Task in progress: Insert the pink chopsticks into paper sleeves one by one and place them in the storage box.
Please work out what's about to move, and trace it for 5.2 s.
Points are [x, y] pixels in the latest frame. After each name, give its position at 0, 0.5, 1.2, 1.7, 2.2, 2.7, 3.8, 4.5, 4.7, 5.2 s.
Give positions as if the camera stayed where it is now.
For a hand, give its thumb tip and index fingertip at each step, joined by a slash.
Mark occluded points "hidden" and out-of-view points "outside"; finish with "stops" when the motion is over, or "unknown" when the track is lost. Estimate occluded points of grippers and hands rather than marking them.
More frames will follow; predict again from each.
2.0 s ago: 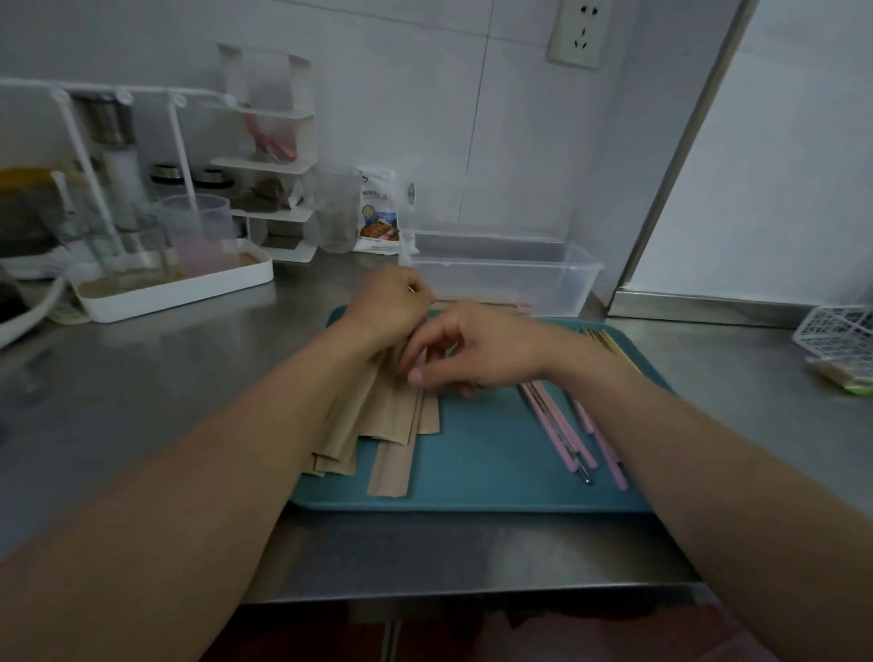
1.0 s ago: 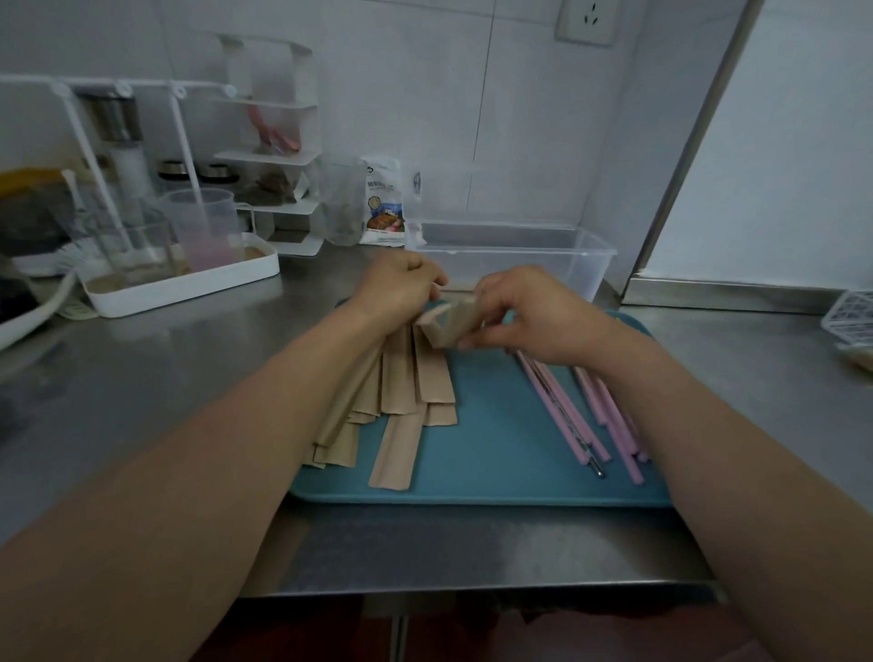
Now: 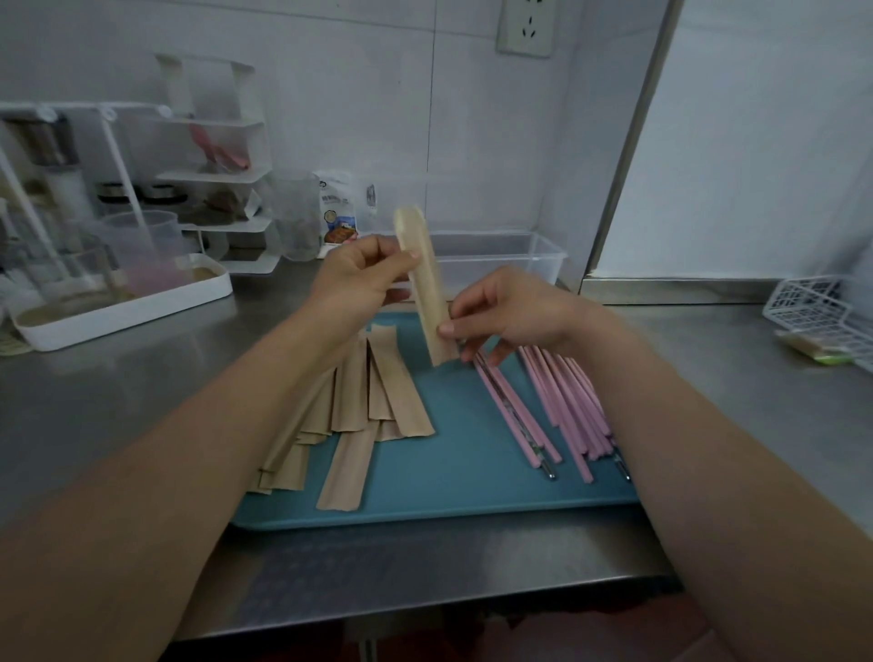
brown paper sleeve: [426, 284] [397, 336] [391, 331] [397, 336] [393, 343] [391, 344] stops
pink chopstick: [525, 404] [528, 402] [499, 307] [521, 233] [492, 255] [459, 279] [429, 292] [438, 301] [447, 301] [444, 294]
pink chopstick: hidden [510, 391] [510, 391] [510, 391] [510, 391] [510, 391] [507, 393] [514, 396] [520, 393] [527, 222]
left hand: [414, 253]/[409, 262] [429, 284]/[447, 304] [426, 286]/[442, 300] [437, 286]/[459, 304] [450, 295]/[461, 322] [445, 295]/[458, 321] [428, 304]/[440, 314] [434, 312]/[440, 326] [443, 312]/[448, 329] [438, 301]/[445, 321]
right hand: [443, 329]/[447, 335] [495, 362]/[511, 364] [488, 254]/[464, 239] [476, 248]/[464, 265] [451, 276]/[451, 279] [490, 237]/[474, 254] [475, 371]/[493, 367] [490, 365]/[479, 344] [485, 347]/[475, 345] [487, 234]/[475, 234]

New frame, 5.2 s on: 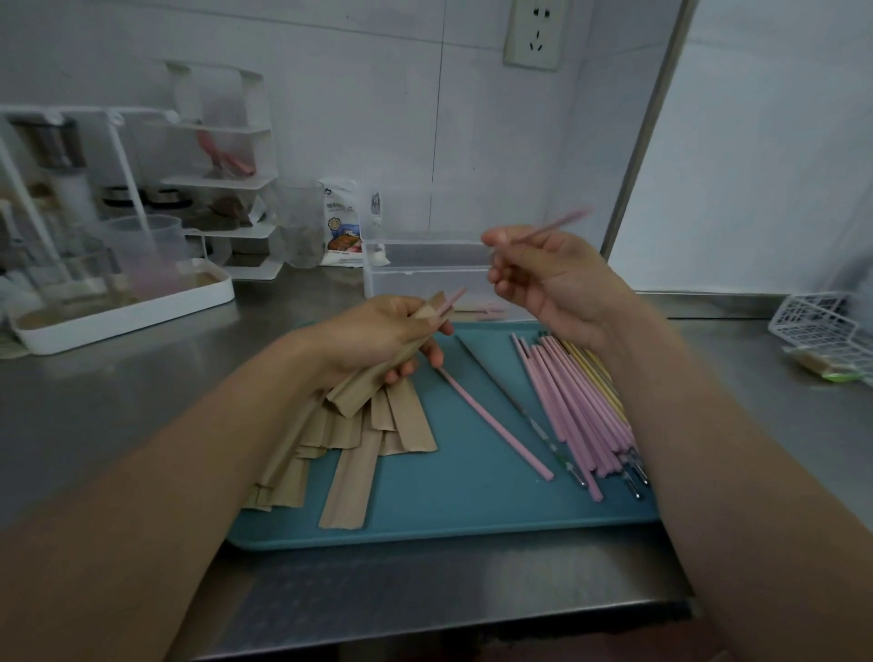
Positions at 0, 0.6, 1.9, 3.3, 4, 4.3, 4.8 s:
brown paper sleeve: [387, 356] [395, 358] [390, 352] hidden [457, 303] stops
brown paper sleeve: hidden hidden hidden [365, 381] [397, 323] [414, 317] [397, 333]
pink chopstick: [535, 233] [521, 247] [450, 292] hidden hidden hidden hidden
pink chopstick: [492, 419] [492, 419] [492, 419] [492, 419] [492, 419] [499, 432] [505, 400]
left hand: [442, 311]/[449, 331] [454, 323]/[471, 334] [447, 311]/[466, 325] [376, 255]/[385, 289] [425, 311]/[438, 307] [440, 303]/[461, 305] [426, 313]/[438, 324]
right hand: [493, 245]/[481, 244] [487, 264]/[489, 270] [467, 274]/[459, 278] [386, 348]/[358, 344] [480, 362]/[495, 371] [442, 383]/[438, 379] [475, 364]/[486, 374]

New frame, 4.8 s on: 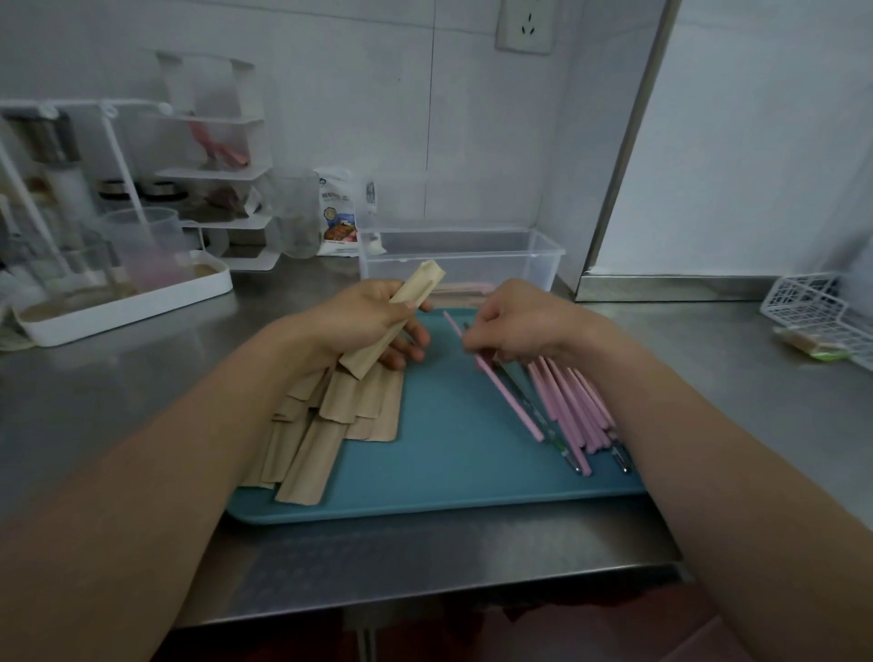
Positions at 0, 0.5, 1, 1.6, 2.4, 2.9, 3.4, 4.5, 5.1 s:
brown paper sleeve: [393, 319] [401, 319] [413, 323] [413, 330] [412, 326] [409, 329] [409, 330] [411, 330] [417, 334]
pink chopstick: [492, 377] [539, 212] [544, 229] [502, 263] [470, 273] [463, 276] [462, 277] [467, 281] [482, 289]
pink chopstick: hidden hidden hidden hidden hidden [564, 386] [566, 385] [523, 207] [549, 229]
left hand: [420, 299]/[433, 310] [426, 284]/[439, 311] [435, 291]/[461, 307] [442, 299]/[458, 323] [437, 296]/[455, 316] [430, 302]/[448, 313] [429, 304]/[447, 311] [433, 307]/[450, 311] [441, 314]/[460, 316]
right hand: [470, 348]/[481, 358] [509, 236]/[493, 224] [511, 242]/[492, 253] [517, 239]/[514, 242] [510, 259]/[509, 279] [542, 344]/[559, 342] [545, 337]/[561, 343] [519, 239]/[508, 221] [523, 241]/[506, 248]

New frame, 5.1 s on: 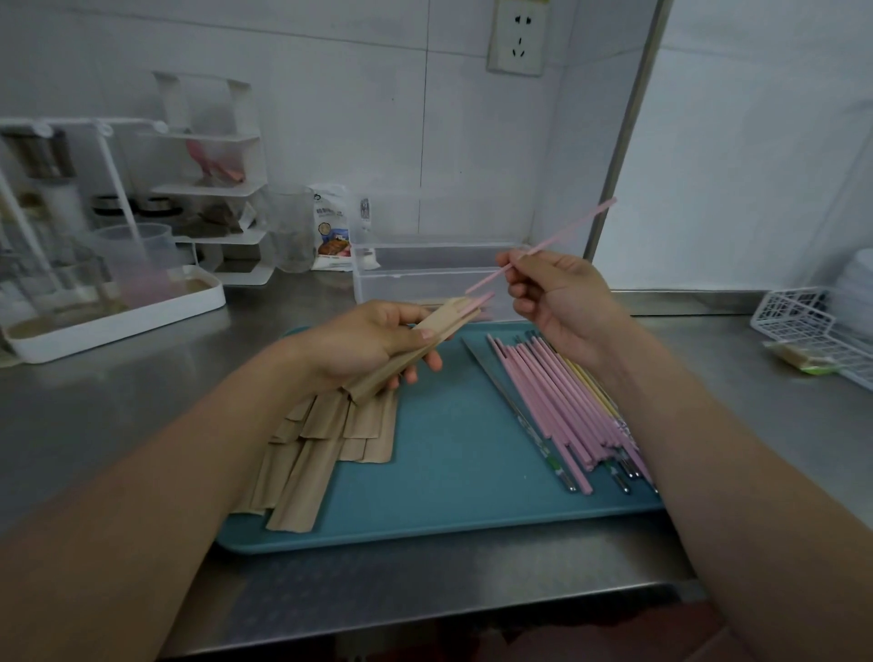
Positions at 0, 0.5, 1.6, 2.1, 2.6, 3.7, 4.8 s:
brown paper sleeve: [409, 349] [411, 348] [407, 347] [483, 234] [408, 290] [424, 303] [424, 303]
brown paper sleeve: hidden hidden hidden [374, 389] [374, 389] [401, 359] [433, 371]
pink chopstick: [540, 246] [514, 265] [466, 292] hidden hidden hidden hidden
left hand: [434, 330]/[453, 331] [438, 329]/[457, 328] [430, 325]/[452, 326] [356, 268]/[367, 282] [374, 288]/[362, 304] [357, 477]/[351, 359] [462, 324]/[479, 355]
right hand: [515, 257]/[498, 264] [484, 284]/[468, 294] [487, 281]/[469, 277] [566, 231]/[561, 233] [460, 259]/[485, 253] [383, 350]/[390, 325] [511, 339]/[521, 347]

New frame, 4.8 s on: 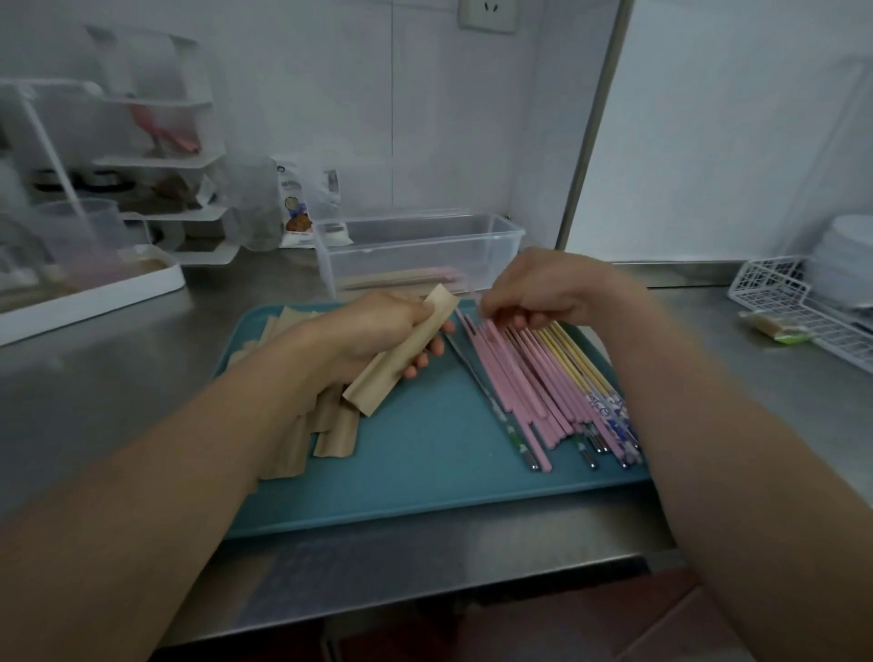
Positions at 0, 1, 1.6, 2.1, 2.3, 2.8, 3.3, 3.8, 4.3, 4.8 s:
brown paper sleeve: [402, 349] [405, 326] [402, 330] [398, 330] [396, 329] [390, 327] [387, 331] [397, 332] [400, 334] [410, 330]
pink chopstick: [511, 371] [509, 225] [496, 239] [465, 265] [454, 269] [435, 269] [431, 276] [444, 272] [451, 275] [461, 272]
pink chopstick: hidden hidden hidden hidden hidden [493, 368] [488, 319] [490, 186] [523, 191] [494, 223]
left hand: [430, 299]/[450, 331] [440, 274]/[460, 301] [450, 287]/[462, 311] [440, 285]/[452, 310] [438, 283]/[451, 310] [419, 275]/[442, 303] [417, 282]/[435, 309] [432, 284]/[451, 303] [437, 284]/[456, 306] [441, 279]/[470, 301]
right hand: [482, 314]/[493, 322] [479, 228]/[466, 249] [466, 257]/[462, 271] [504, 222]/[494, 226] [481, 239]/[465, 246] [456, 319]/[476, 324] [477, 280]/[483, 290] [488, 213]/[474, 207] [496, 205]/[480, 216] [467, 246]/[450, 262]

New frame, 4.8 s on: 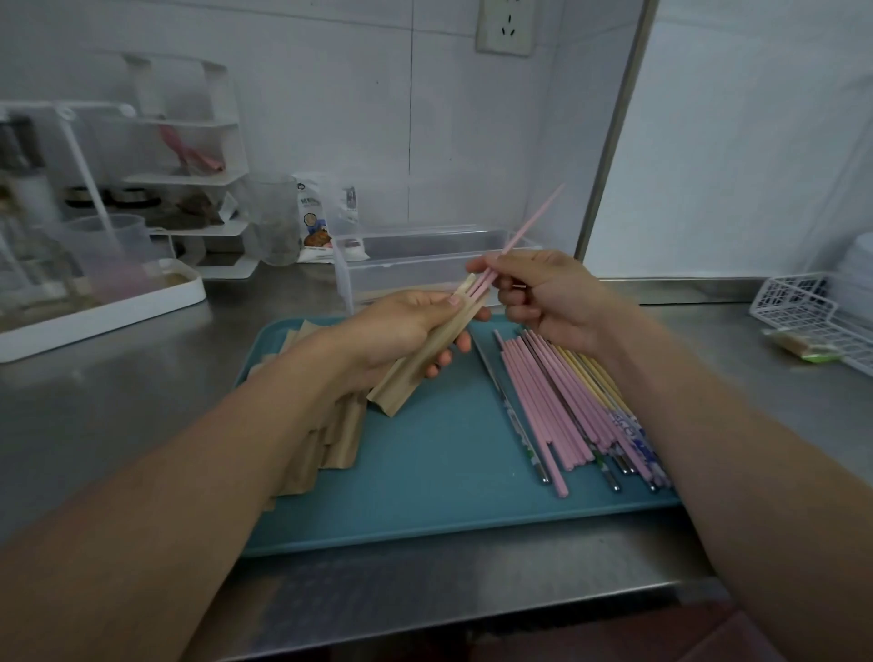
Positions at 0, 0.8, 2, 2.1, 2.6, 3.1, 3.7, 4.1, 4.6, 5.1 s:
brown paper sleeve: [427, 345] [420, 344] [402, 291] [402, 291] [402, 291] [402, 291] [402, 291] [402, 291] hidden hidden
brown paper sleeve: hidden hidden [350, 387] [348, 385] [396, 340] [404, 357] [408, 367] [409, 365] [401, 340] [411, 343]
pink chopstick: [514, 240] [465, 280] hidden hidden hidden hidden hidden hidden hidden hidden
pink chopstick: [533, 422] [533, 422] [533, 422] [533, 422] [533, 422] [533, 422] [520, 423] [509, 354] [507, 214] [531, 230]
left hand: [461, 295]/[490, 317] [449, 291]/[475, 314] [337, 277]/[341, 279] [338, 280]/[341, 282] [395, 235]/[392, 272] [439, 316]/[455, 330] [442, 327]/[457, 340] [440, 329]/[460, 340] [431, 289]/[449, 309] [439, 290]/[467, 314]
right hand: [486, 262]/[469, 278] [482, 263]/[465, 263] [351, 370]/[364, 346] [350, 372]/[379, 352] [413, 302]/[428, 306] [501, 370]/[529, 370] [487, 369]/[507, 360] [497, 291]/[502, 297] [480, 257]/[467, 242] [473, 260]/[469, 268]

